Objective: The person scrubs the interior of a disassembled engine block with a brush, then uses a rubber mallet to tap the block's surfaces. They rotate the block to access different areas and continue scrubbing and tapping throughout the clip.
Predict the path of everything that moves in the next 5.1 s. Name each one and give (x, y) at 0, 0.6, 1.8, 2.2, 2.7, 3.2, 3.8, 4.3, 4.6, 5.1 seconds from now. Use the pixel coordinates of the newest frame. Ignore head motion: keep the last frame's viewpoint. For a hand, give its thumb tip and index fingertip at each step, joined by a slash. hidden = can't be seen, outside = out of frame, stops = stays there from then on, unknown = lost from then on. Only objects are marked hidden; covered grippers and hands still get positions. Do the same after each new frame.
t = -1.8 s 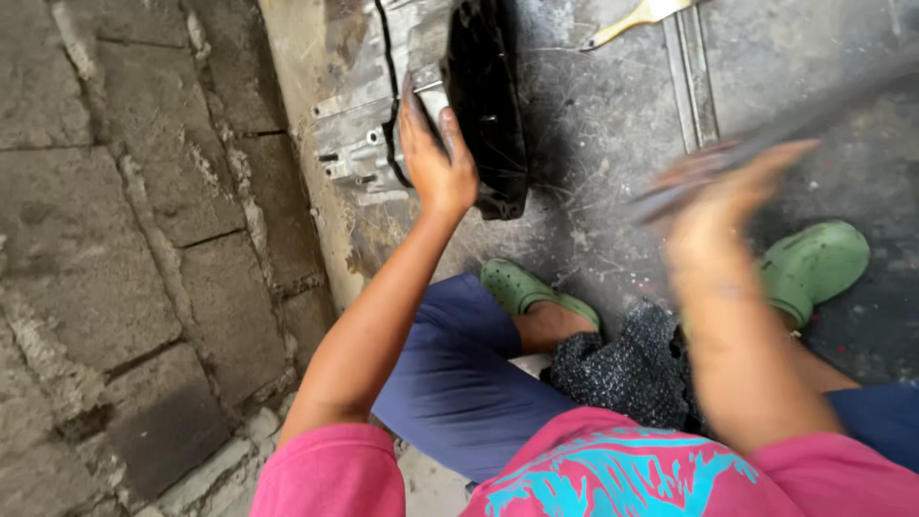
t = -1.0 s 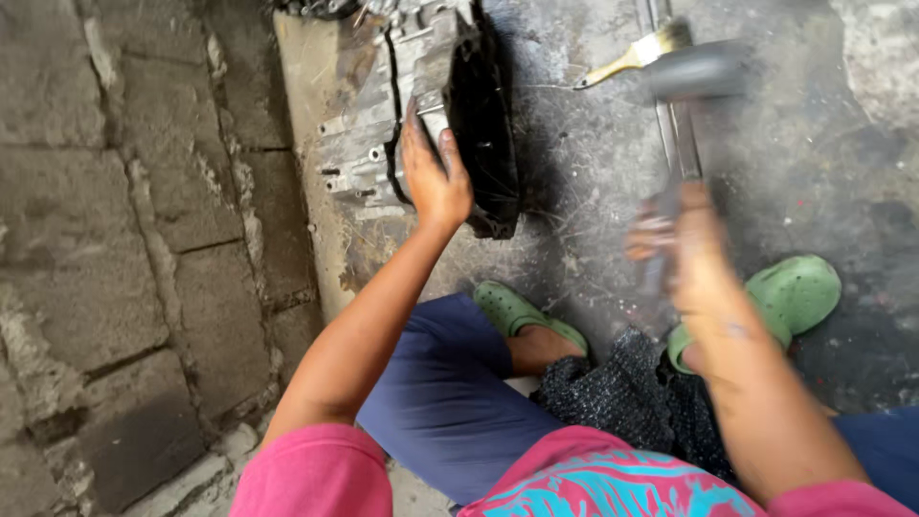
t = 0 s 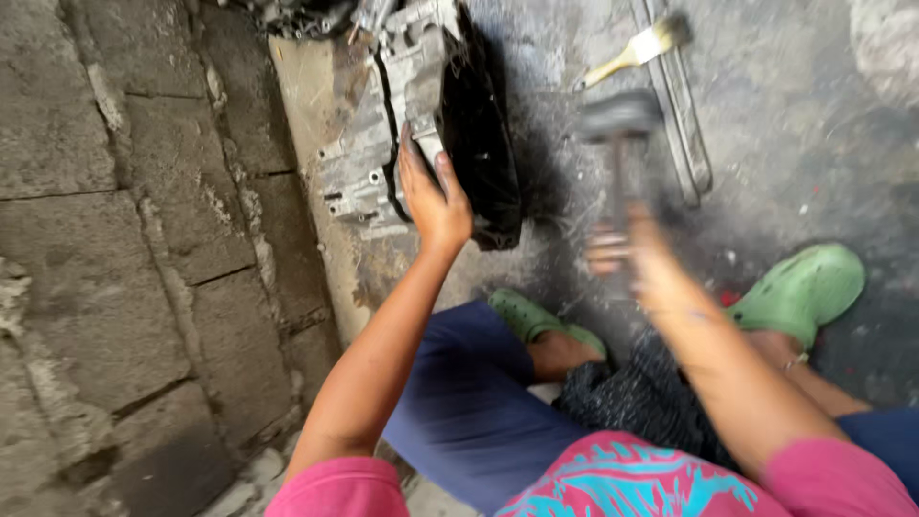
silver metal engine block: (421, 136) (412, 148) (406, 147) (406, 144) (397, 144) (399, 146) (381, 156) (389, 155) (397, 163) (366, 191)
black rubber mallet: (620, 155) (718, 128) (872, 141) (605, 209) (515, 188) (735, 141) (667, 116) (626, 116) (632, 120) (597, 151)
left hand: (443, 149)/(404, 120) (441, 150)/(404, 123) (438, 152)/(399, 127) (431, 152)/(393, 126) (436, 152)/(395, 128) (434, 155)/(396, 131) (469, 133)/(405, 112) (504, 135)/(433, 104) (512, 153)/(441, 115) (476, 201)/(398, 184)
right hand: (645, 197)/(609, 234) (743, 195)/(694, 227) (880, 150)/(808, 185) (619, 225)/(600, 261) (589, 190)/(566, 228) (728, 182)/(656, 209) (702, 126)/(677, 176) (670, 136)/(714, 108) (685, 149)/(711, 110) (659, 170)/(676, 130)

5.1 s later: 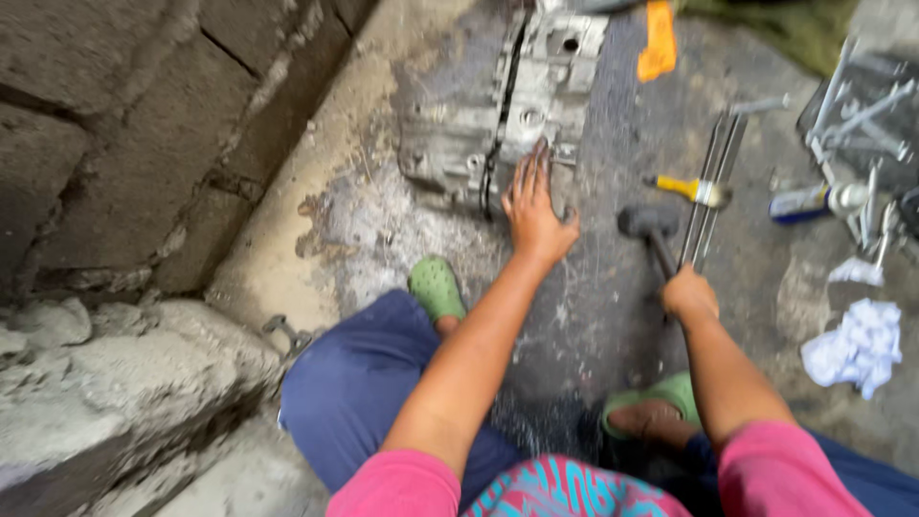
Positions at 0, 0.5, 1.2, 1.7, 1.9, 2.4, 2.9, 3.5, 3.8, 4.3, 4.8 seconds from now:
silver metal engine block: (500, 122) (503, 127) (516, 119) (521, 126) (522, 123) (561, 139) (570, 132) (564, 129) (567, 125) (591, 121) (593, 119)
yellow-handled paintbrush: (691, 188) (691, 188) (691, 188) (691, 188) (691, 188) (691, 188) (691, 188) (691, 188) (691, 188) (691, 192) (743, 227)
left hand: (575, 209)/(543, 144) (579, 211)/(543, 145) (498, 228)/(502, 156) (470, 210)/(490, 144) (473, 209)/(500, 147) (535, 247)/(579, 181) (595, 247)/(611, 173) (646, 217)/(634, 142) (640, 215)/(631, 141) (620, 223)/(627, 147) (619, 221)/(628, 145)
right hand: (665, 286)/(684, 269) (684, 281)/(702, 262) (522, 139)/(530, 126) (522, 121)/(530, 120) (530, 128)/(538, 129) (600, 169)/(607, 173) (620, 148)/(620, 142) (618, 111)/(626, 108) (622, 93)/(622, 93) (689, 195)/(692, 171) (749, 223)/(745, 218)

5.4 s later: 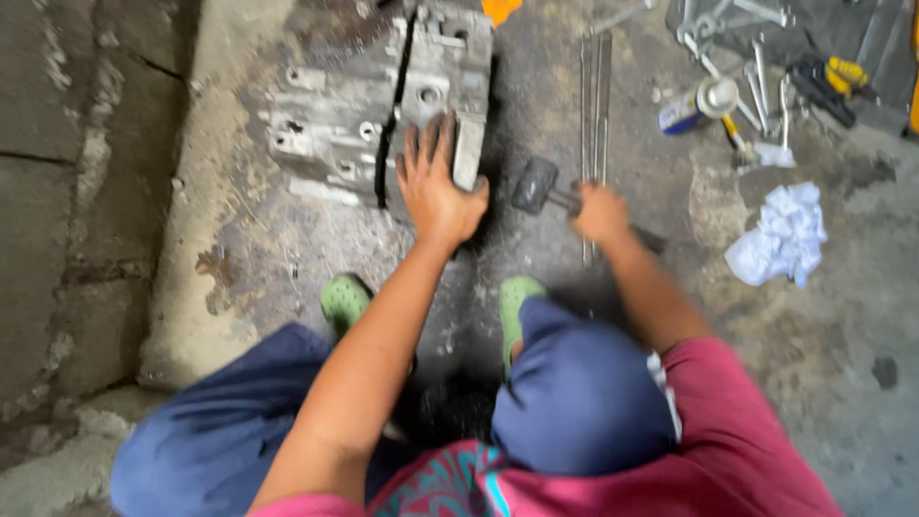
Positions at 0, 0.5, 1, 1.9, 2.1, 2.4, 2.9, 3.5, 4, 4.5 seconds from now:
black rubber mallet: (563, 200) (604, 252) (675, 251) (675, 251) (675, 251) (670, 260) (722, 237) outside outside (597, 122)
pair of long steel pry bars: (595, 141) (595, 141) (595, 151) (619, 113) (635, 113) (649, 156) stops
left hand: (483, 182)/(450, 110) (480, 176)/(445, 103) (479, 175)/(442, 102) (479, 182)/(444, 107) (480, 180)/(441, 107) (481, 175)/(443, 106) (481, 156)/(442, 85) (487, 142)/(440, 72) (492, 146)/(454, 70) (482, 154)/(446, 77)
right hand: (570, 210)/(575, 172) (600, 264)/(621, 248) (590, 237)/(647, 221) (612, 186)/(624, 155) (621, 180)/(655, 157) (644, 278)/(694, 284) (744, 250)/(779, 255) (828, 55)/(871, 37) outside (561, 129)/(550, 138)

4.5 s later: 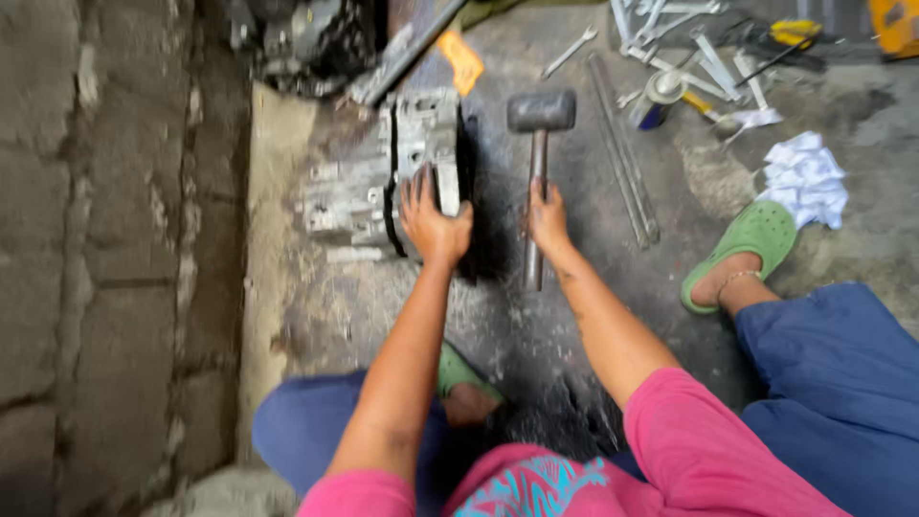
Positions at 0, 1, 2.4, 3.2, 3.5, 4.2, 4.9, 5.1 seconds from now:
silver metal engine block: (392, 180) (405, 183) (411, 177) (412, 188) (413, 179) (404, 186) (397, 181) (398, 181)
black rubber mallet: (540, 146) (584, 192) (512, 232) (689, 210) (552, 229) (662, 202) (679, 221) (512, 239)
left hand: (468, 200)/(422, 151) (466, 204)/(423, 162) (451, 208)/(412, 167) (446, 217)/(410, 176) (452, 206)/(413, 165) (448, 208)/(409, 170) (446, 215)/(408, 177) (445, 210)/(406, 169)
right hand: (525, 162)/(522, 172) (579, 219)/(565, 234) (507, 233)/(493, 253) (666, 221)/(628, 223) (540, 246)/(519, 265) (663, 204)/(626, 217) (656, 222)/(625, 222) (504, 249)/(488, 267)

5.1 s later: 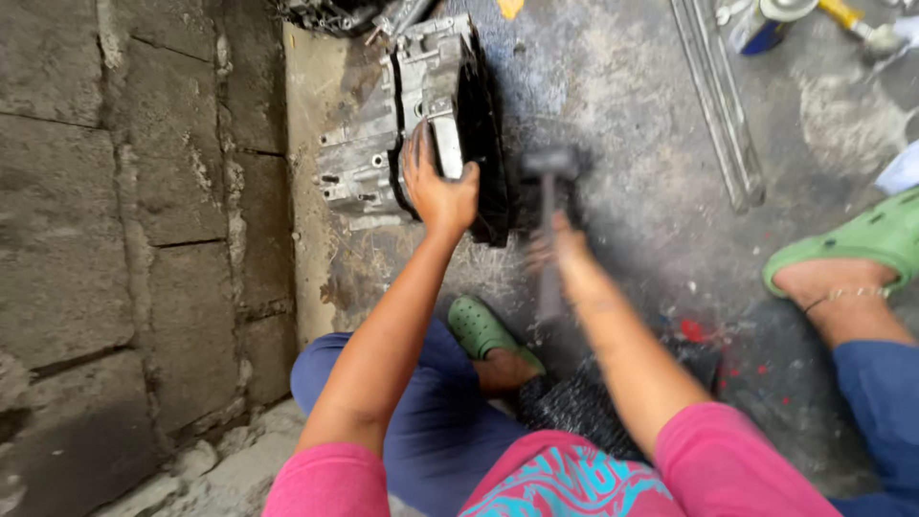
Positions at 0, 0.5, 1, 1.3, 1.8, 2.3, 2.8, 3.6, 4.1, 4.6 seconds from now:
black rubber mallet: (549, 198) (523, 190) (652, 170) (743, 149) (602, 197) (656, 143) (665, 156) (797, 112) (687, 126) (606, 168)
left hand: (472, 163)/(425, 118) (471, 163)/(422, 119) (466, 171)/(420, 127) (463, 174)/(418, 130) (459, 167)/(412, 123) (465, 157)/(415, 110) (463, 158)/(417, 112) (474, 145)/(418, 105) (463, 143)/(409, 108) (460, 144)/(406, 106)
right hand: (543, 205)/(526, 223) (541, 179)/(520, 209) (630, 163)/(592, 184) (752, 161)/(698, 180) (596, 202)/(569, 220) (662, 112)/(647, 128) (662, 165)/(624, 182) (785, 148)/(737, 163) (688, 159)/(658, 188) (593, 206)/(574, 226)

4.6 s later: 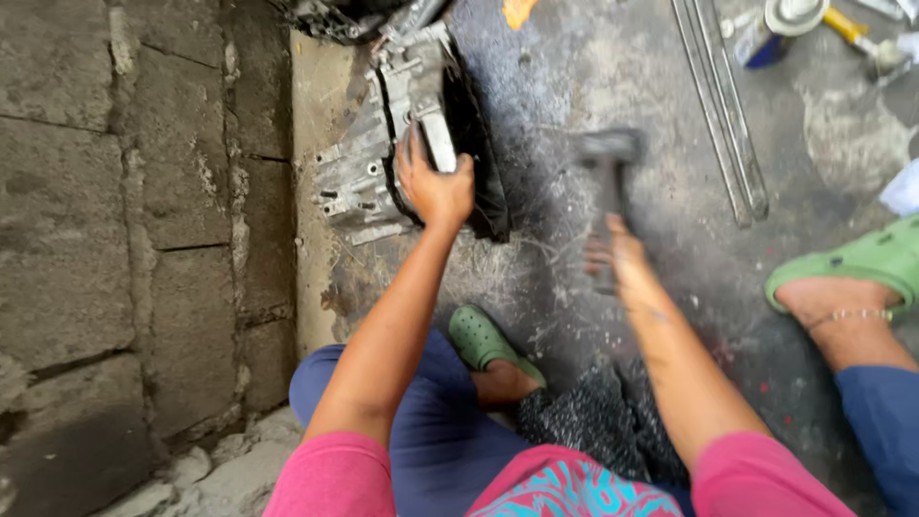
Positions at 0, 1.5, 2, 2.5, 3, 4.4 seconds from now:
silver metal engine block: (412, 144) (396, 152) (398, 169) (400, 158) (399, 161) (392, 158)
black rubber mallet: (610, 180) (862, 207) (709, 164) (541, 168) (800, 209) (539, 202)
left hand: (464, 154)/(411, 115) (466, 173)/(418, 133) (465, 167)/(414, 134) (454, 178)/(409, 138) (457, 179)/(408, 139) (430, 161)/(400, 143)
right hand: (596, 217)/(578, 237) outside/(839, 186) (738, 215)/(687, 236) (540, 215)/(510, 247) (791, 211)/(712, 196) (540, 223)/(500, 249)

